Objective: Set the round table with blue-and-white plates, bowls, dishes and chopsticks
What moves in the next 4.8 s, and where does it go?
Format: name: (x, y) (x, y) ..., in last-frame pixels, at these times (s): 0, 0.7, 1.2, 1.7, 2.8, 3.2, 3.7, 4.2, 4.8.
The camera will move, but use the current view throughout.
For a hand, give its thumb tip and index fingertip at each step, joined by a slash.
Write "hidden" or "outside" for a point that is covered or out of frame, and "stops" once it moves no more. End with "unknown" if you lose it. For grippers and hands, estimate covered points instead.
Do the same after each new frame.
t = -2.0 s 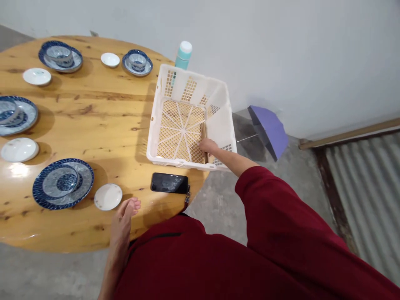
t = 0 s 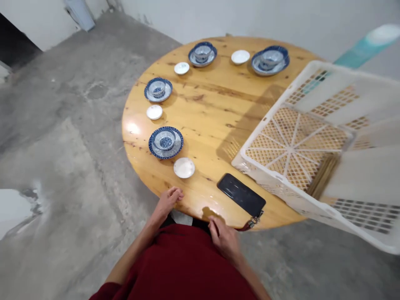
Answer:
left hand: (183, 190)/(183, 194) (102, 195)/(112, 196) (94, 171)/(104, 174) (86, 146)/(96, 151) (83, 103)/(92, 109) (97, 77)/(103, 85) (114, 67)/(118, 74) (120, 29)/(126, 41) (143, 29)/(146, 40)
right hand: (213, 221)/(207, 217) (185, 190)/(187, 195) (139, 173)/(143, 178) (126, 146)/(128, 151) (136, 135)/(138, 140) (139, 126)/(137, 133) (131, 92)/(129, 99) (147, 75)/(146, 80) (151, 79)/(149, 84)

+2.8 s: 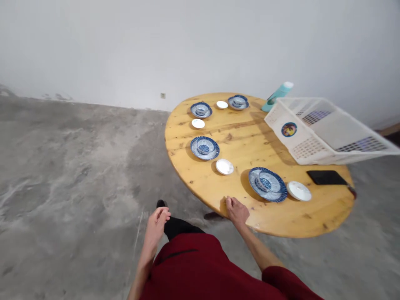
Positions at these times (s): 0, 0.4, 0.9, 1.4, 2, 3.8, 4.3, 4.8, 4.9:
blue-and-white bowl: (238, 101) (238, 101) (238, 101) (238, 101) (238, 101) (238, 101) (234, 106) (230, 111) (229, 112)
left hand: (167, 210)/(170, 211) (150, 166)/(152, 171) (156, 145)/(158, 151) (134, 111)/(137, 119) (148, 106)/(149, 113) (214, 86)/(212, 89) unknown
right hand: (229, 198)/(229, 204) (219, 188)/(219, 197) (185, 161)/(184, 169) (173, 139)/(171, 144) (176, 141)/(174, 146) unknown

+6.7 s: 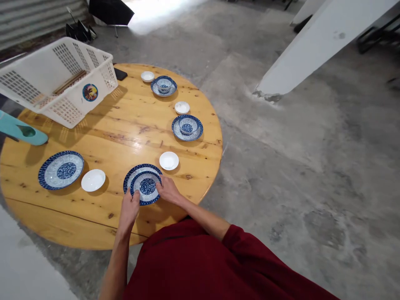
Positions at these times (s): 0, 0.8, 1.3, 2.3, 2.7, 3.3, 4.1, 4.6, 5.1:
blue-and-white bowl: (146, 186) (206, 211) (242, 199) (235, 131) (204, 121) (192, 121) (189, 123) (188, 125) (195, 113)
left hand: (137, 190)/(138, 187) (195, 206)/(196, 204) (228, 193)/(227, 192) (224, 133)/(222, 139) (195, 126)/(193, 130) (187, 127)/(179, 128) (185, 127)/(178, 130) (186, 125)/(184, 131) (192, 117)/(189, 124)
right hand: (157, 183)/(155, 184) (214, 211)/(210, 213) (246, 199)/(242, 202) (240, 129)/(239, 134) (210, 115)/(214, 118) (196, 117)/(193, 119) (192, 119)/(190, 121) (191, 124)/(188, 127) (193, 118)/(190, 121)

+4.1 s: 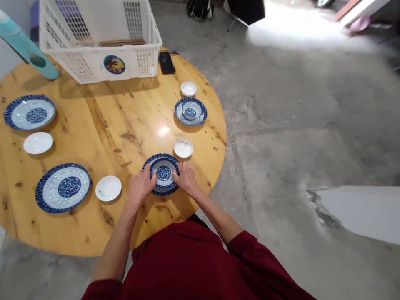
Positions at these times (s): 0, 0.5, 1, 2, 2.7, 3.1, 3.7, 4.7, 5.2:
blue-and-white bowl: (164, 172) (163, 173) (164, 175) (205, 195) (250, 152) (244, 125) (206, 103) (194, 108) (193, 108)
left hand: (155, 173)/(150, 167) (159, 172)/(158, 172) (160, 176)/(158, 175) (200, 194)/(198, 187) (250, 147)/(238, 146) (240, 120)/(236, 125) (198, 108)/(195, 112) (191, 111)/(180, 112) (189, 102)/(184, 112)

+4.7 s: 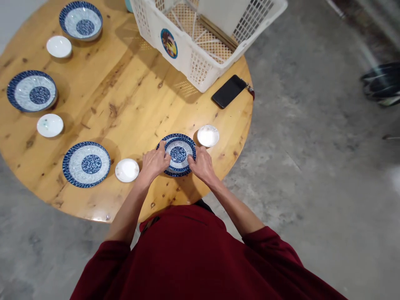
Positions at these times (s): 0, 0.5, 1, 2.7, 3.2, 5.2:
blue-and-white bowl: (179, 154) (174, 154) (173, 167) (287, 179) (287, 101) (148, 15)
left hand: (167, 153)/(164, 143) (170, 146)/(169, 146) (166, 163)/(166, 148) (289, 174)/(277, 160) (284, 94)/(264, 86) unknown
right hand: (189, 155)/(190, 147) (178, 152)/(176, 149) (183, 174)/(176, 158) unknown

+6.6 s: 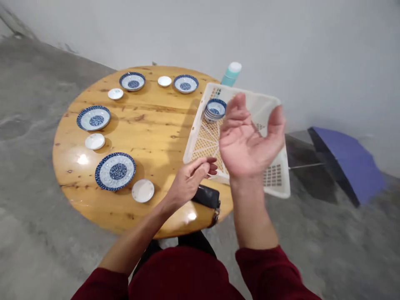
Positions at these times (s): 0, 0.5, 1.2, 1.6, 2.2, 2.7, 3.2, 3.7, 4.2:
left hand: (212, 164)/(219, 163) outside/(109, 265) outside/(108, 293) (116, 279)/(121, 266) outside outside outside outside (93, 290)/(99, 294)
right hand: (276, 103)/(250, 94) (170, 204)/(134, 171) (132, 299)/(78, 254) (143, 232)/(108, 213) unknown

